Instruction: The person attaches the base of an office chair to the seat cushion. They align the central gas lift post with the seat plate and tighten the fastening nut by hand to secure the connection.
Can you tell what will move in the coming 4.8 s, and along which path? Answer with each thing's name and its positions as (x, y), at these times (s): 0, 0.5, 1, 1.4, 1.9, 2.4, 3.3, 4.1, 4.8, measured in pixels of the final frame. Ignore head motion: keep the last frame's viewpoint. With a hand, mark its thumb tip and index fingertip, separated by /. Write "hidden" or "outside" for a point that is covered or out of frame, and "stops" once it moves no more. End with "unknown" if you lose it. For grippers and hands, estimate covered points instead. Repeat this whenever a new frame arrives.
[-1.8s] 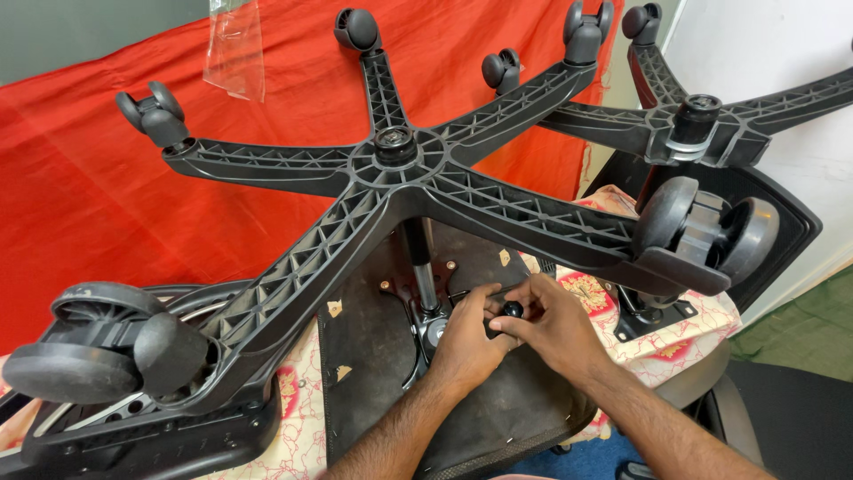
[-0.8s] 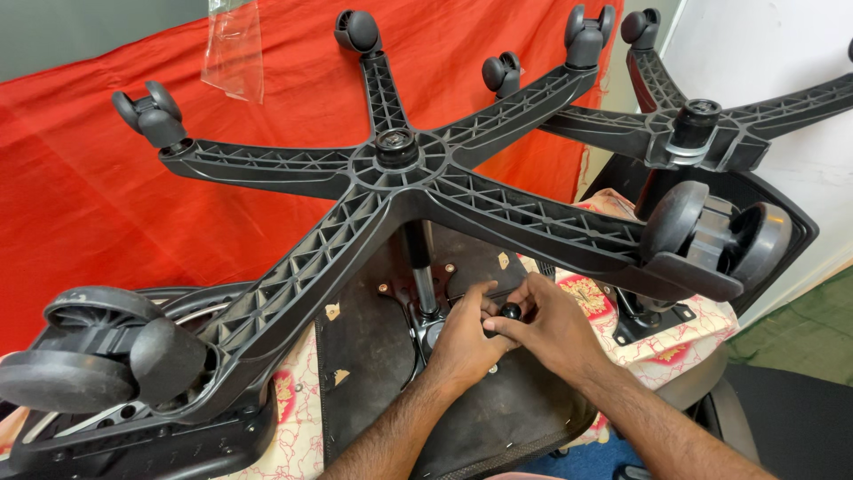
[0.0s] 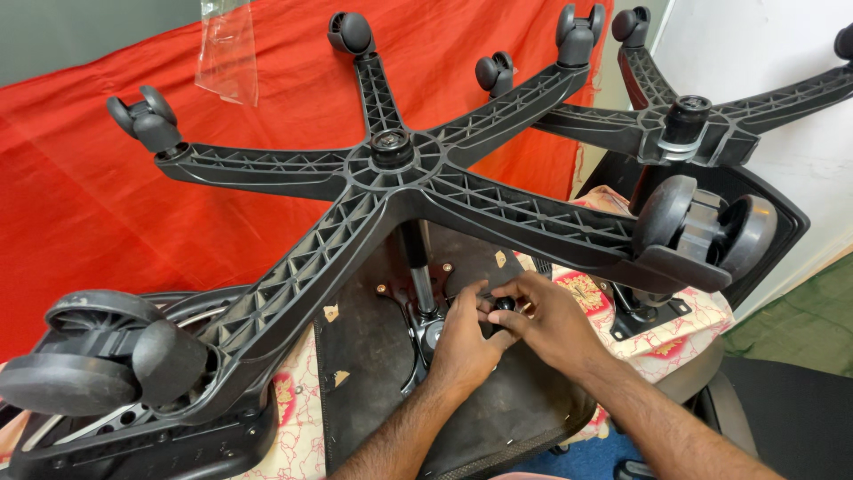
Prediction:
black round-handled screwdriver: (504, 307) (500, 310) (512, 307) (509, 311) (501, 314) (497, 315) (501, 311) (522, 315) (504, 317)
left hand: (516, 334)/(482, 282) (499, 326)/(481, 279) (518, 339)/(493, 288) (509, 331)/(497, 281) (507, 334)/(492, 293) (515, 330)/(486, 308) (513, 329)/(495, 306) (516, 338)/(525, 310) (501, 336)/(491, 289)
right hand: (492, 319)/(497, 299) (499, 324)/(482, 297) (499, 320)/(514, 303) (500, 323)/(502, 301) (502, 322)/(488, 302) (504, 323)/(482, 297) (500, 320)/(491, 299) (505, 323)/(528, 310) (495, 327)/(493, 299)

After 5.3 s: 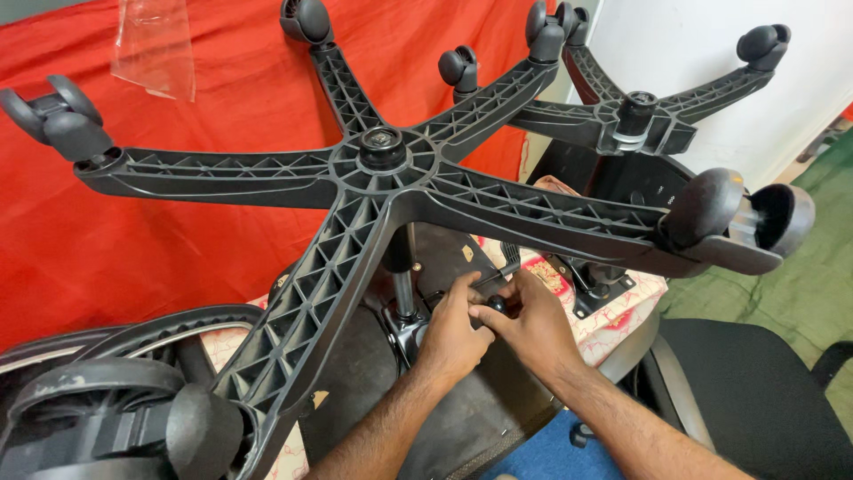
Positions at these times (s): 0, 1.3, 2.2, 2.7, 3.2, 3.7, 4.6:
right hand: (478, 313)/(505, 302) (487, 317)/(476, 290) (495, 316)/(484, 287) (482, 312)/(512, 301) (497, 309)/(497, 282) (492, 323)/(487, 290) (504, 318)/(491, 293)

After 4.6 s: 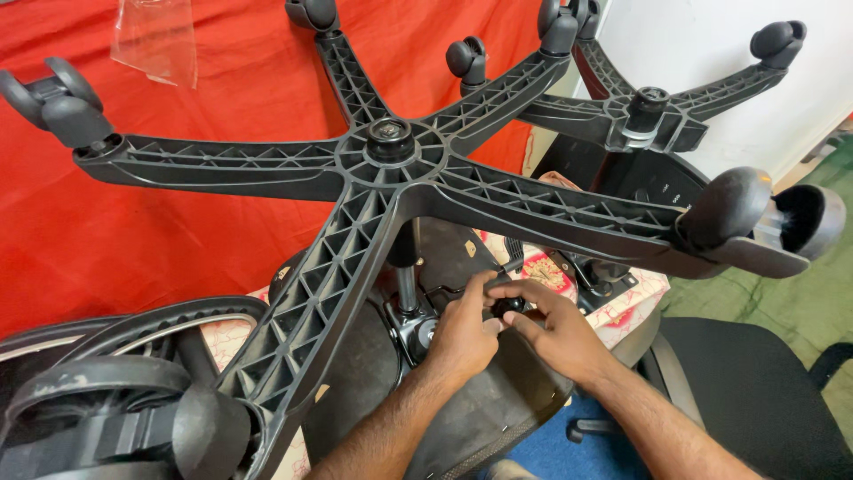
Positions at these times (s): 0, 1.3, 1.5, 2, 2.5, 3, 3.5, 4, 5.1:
left hand: (501, 322)/(491, 275) (510, 336)/(492, 304) (499, 332)/(490, 308) (507, 332)/(488, 302) (497, 325)/(492, 303) (504, 330)/(489, 306) (507, 334)/(489, 301) (495, 324)/(484, 294) (505, 334)/(489, 286)
right hand: (508, 318)/(495, 294) (490, 320)/(509, 303) (485, 320)/(507, 304) (502, 316)/(496, 292) (497, 322)/(490, 292) (491, 317)/(514, 308) (492, 316)/(505, 300) (493, 325)/(484, 295) (492, 321)/(510, 309)

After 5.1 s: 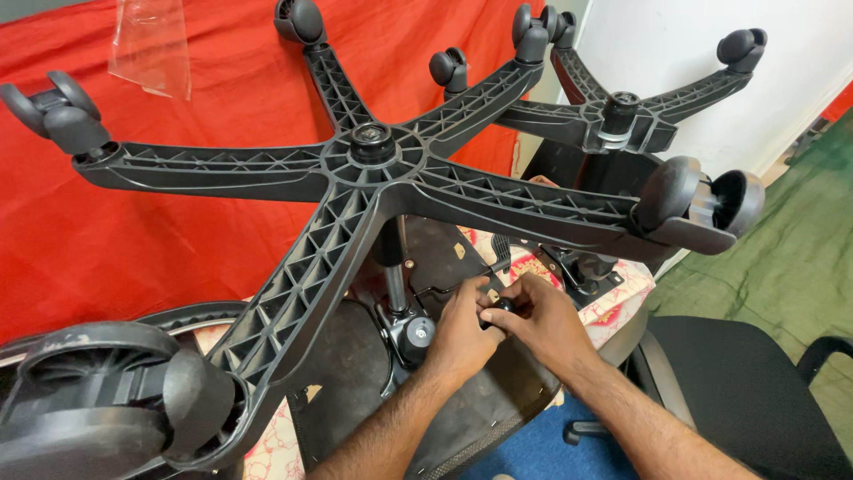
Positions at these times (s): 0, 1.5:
right hand: (488, 314)/(505, 303) (493, 312)/(491, 289)

